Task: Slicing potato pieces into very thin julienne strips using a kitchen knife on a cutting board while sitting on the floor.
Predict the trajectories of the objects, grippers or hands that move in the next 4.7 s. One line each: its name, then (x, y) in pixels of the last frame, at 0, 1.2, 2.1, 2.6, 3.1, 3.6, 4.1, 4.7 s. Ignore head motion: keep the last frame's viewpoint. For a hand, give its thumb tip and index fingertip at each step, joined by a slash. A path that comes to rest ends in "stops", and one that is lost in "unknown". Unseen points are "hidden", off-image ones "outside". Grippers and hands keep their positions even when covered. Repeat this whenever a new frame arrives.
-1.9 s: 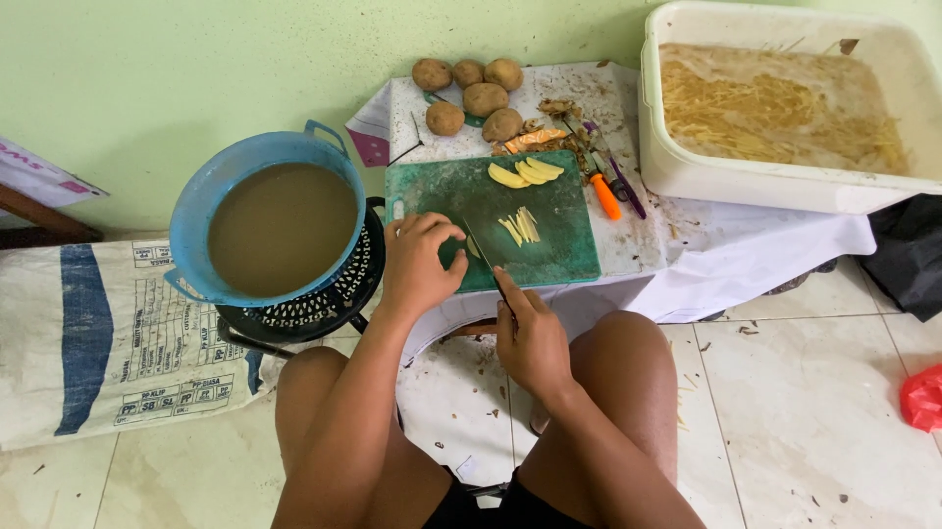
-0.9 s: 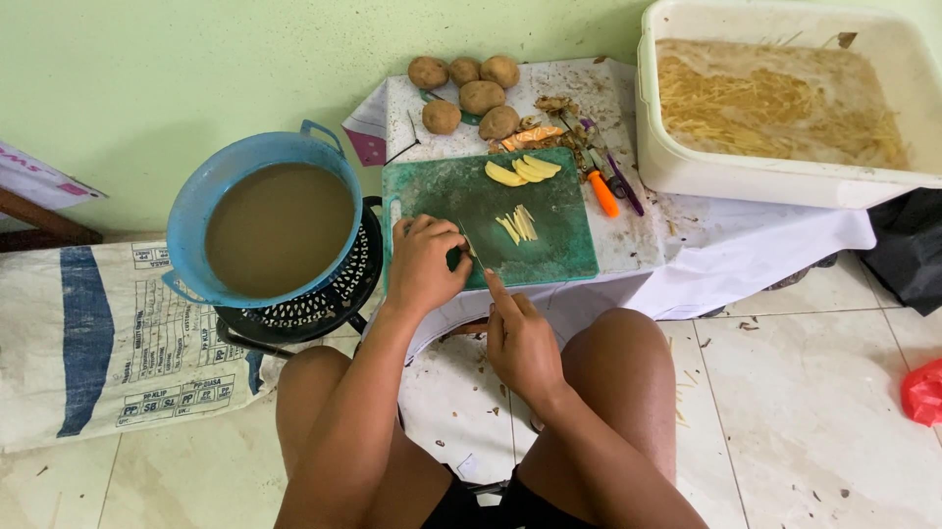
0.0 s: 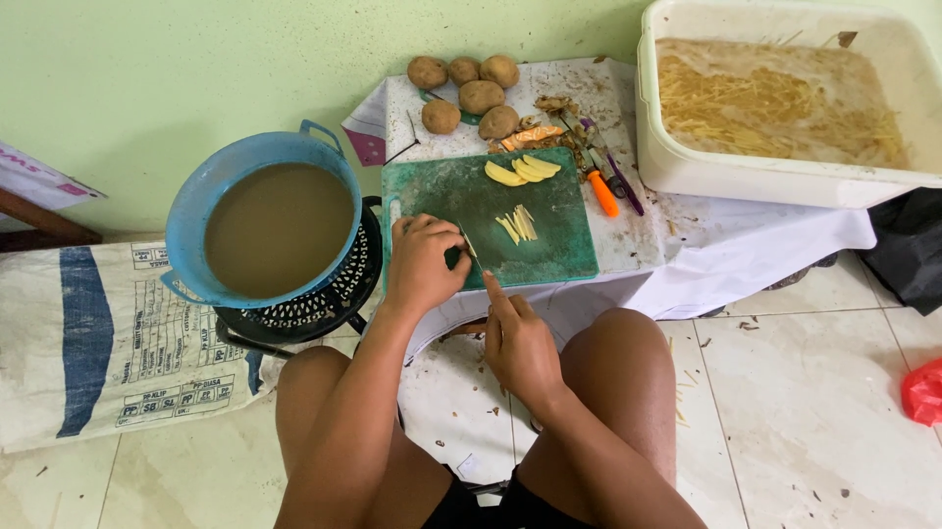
black-handled kitchen knife: (484, 270) (485, 271) (495, 264) (515, 257) (504, 263) (484, 268) (484, 268) (487, 277)
left hand: (464, 255)/(465, 250) (464, 254)/(465, 249) (465, 252)/(467, 248) (473, 248)/(492, 226) (452, 244)/(460, 231) (457, 250)/(453, 246) stops
right hand: (499, 316)/(485, 272) (497, 310)/(487, 272) (510, 303)/(499, 264) (527, 298)/(514, 262) (513, 300)/(506, 260) (500, 307)/(489, 269) (499, 308)/(487, 269) (503, 317)/(490, 277)

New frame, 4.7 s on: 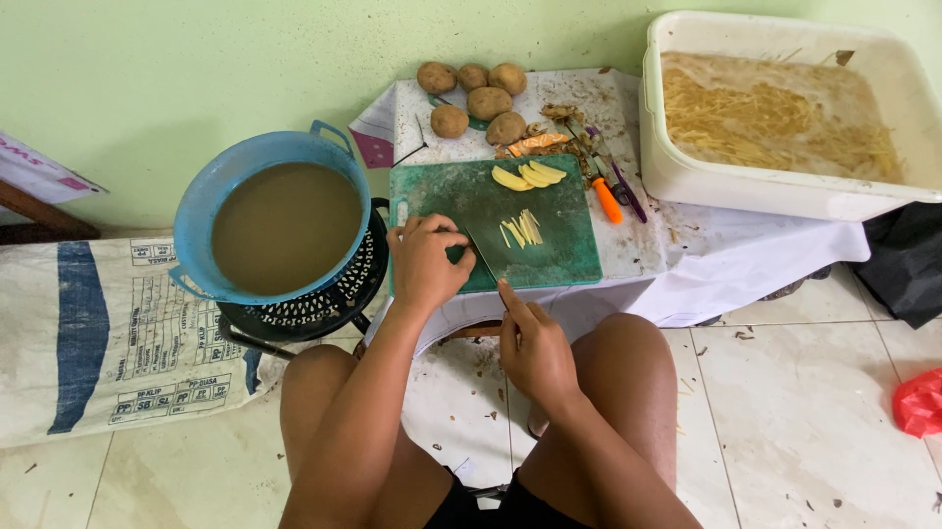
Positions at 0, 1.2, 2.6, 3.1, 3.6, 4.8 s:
black-handled kitchen knife: (496, 279) (498, 274) (562, 250) (558, 252) (516, 266) (495, 279)
narrow peeled potato slice: (474, 248) (492, 240) hidden hidden hidden hidden
peeled potato slice: hidden hidden (520, 186) (517, 186) (471, 250) (475, 259)
left hand: (468, 251)/(468, 245) (452, 240)/(458, 234) (503, 188)/(510, 183) (507, 191)/(508, 192) (470, 249)/(477, 249) (469, 268)/(472, 259)
right hand: (511, 319)/(499, 280) (519, 312)/(505, 277) (572, 286)/(572, 250) (569, 286)/(569, 250) (532, 294)/(523, 259) (511, 321)/(496, 283)

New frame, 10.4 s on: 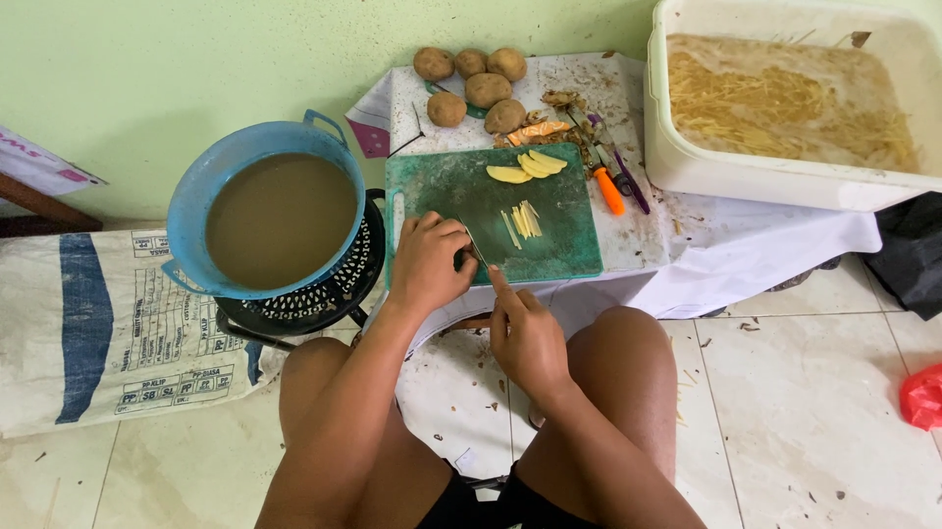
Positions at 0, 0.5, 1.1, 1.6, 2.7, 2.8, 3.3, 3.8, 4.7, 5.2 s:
black-handled kitchen knife: (489, 267) (484, 261) (485, 262) (484, 263) (517, 255) (512, 258) (487, 268) (484, 266) stops
right hand: (505, 308)/(492, 268) (500, 299)/(488, 262) (499, 299)/(487, 262) (499, 301)/(488, 266) (529, 296)/(519, 258) (526, 297)/(514, 259) (504, 308)/(490, 270) (499, 306)/(488, 269) (496, 300)/(487, 264) (494, 300)/(484, 265)

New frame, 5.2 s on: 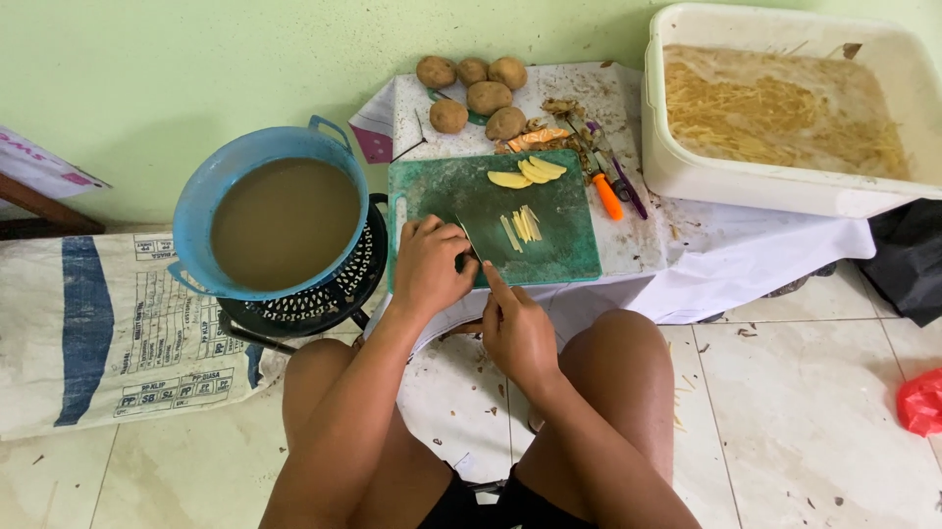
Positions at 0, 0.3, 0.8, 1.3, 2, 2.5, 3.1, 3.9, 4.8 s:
black-handled kitchen knife: (483, 263) (501, 262) (510, 260) (487, 269) (481, 263) (485, 268) (512, 260) (493, 267) (486, 271)
right hand: (496, 301)/(487, 266) (514, 300)/(503, 262) (524, 296)/(514, 259) (501, 309)/(490, 271) (496, 301)/(486, 267) (500, 307)/(489, 271) (525, 297)/(515, 262) (509, 304)/(497, 267) (501, 312)/(490, 273)

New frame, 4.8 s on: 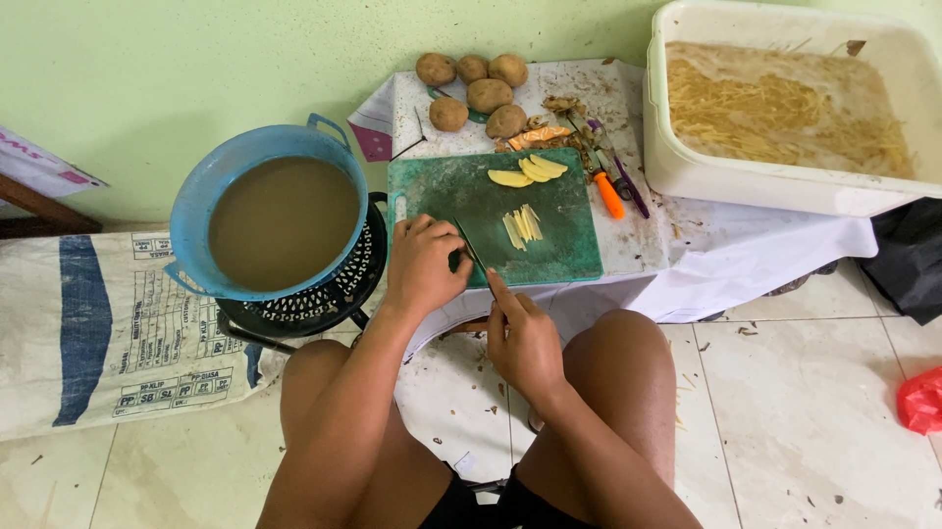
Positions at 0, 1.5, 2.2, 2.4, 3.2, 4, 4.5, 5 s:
black-handled kitchen knife: (484, 269) (494, 264) (522, 254) (515, 257) (558, 251) (565, 242) (561, 244) (545, 248)
peeled potato slice: (509, 178) (509, 178) (509, 178) (509, 178) (509, 178) (518, 177) (515, 174) (483, 213)
left hand: (463, 256)/(463, 249) (458, 248)/(460, 247) (446, 242)/(449, 236) (449, 242)/(452, 236) (479, 233)/(483, 227) (510, 182)/(514, 168) (501, 170)/(498, 172) (475, 220)/(481, 203)
right hand: (500, 309)/(488, 271) (509, 303)/(498, 265) (537, 284)/(529, 248) (531, 286)/(522, 251) (570, 280)/(567, 245) (577, 275)/(578, 238) (574, 276)/(575, 241) (557, 279)/(557, 243)

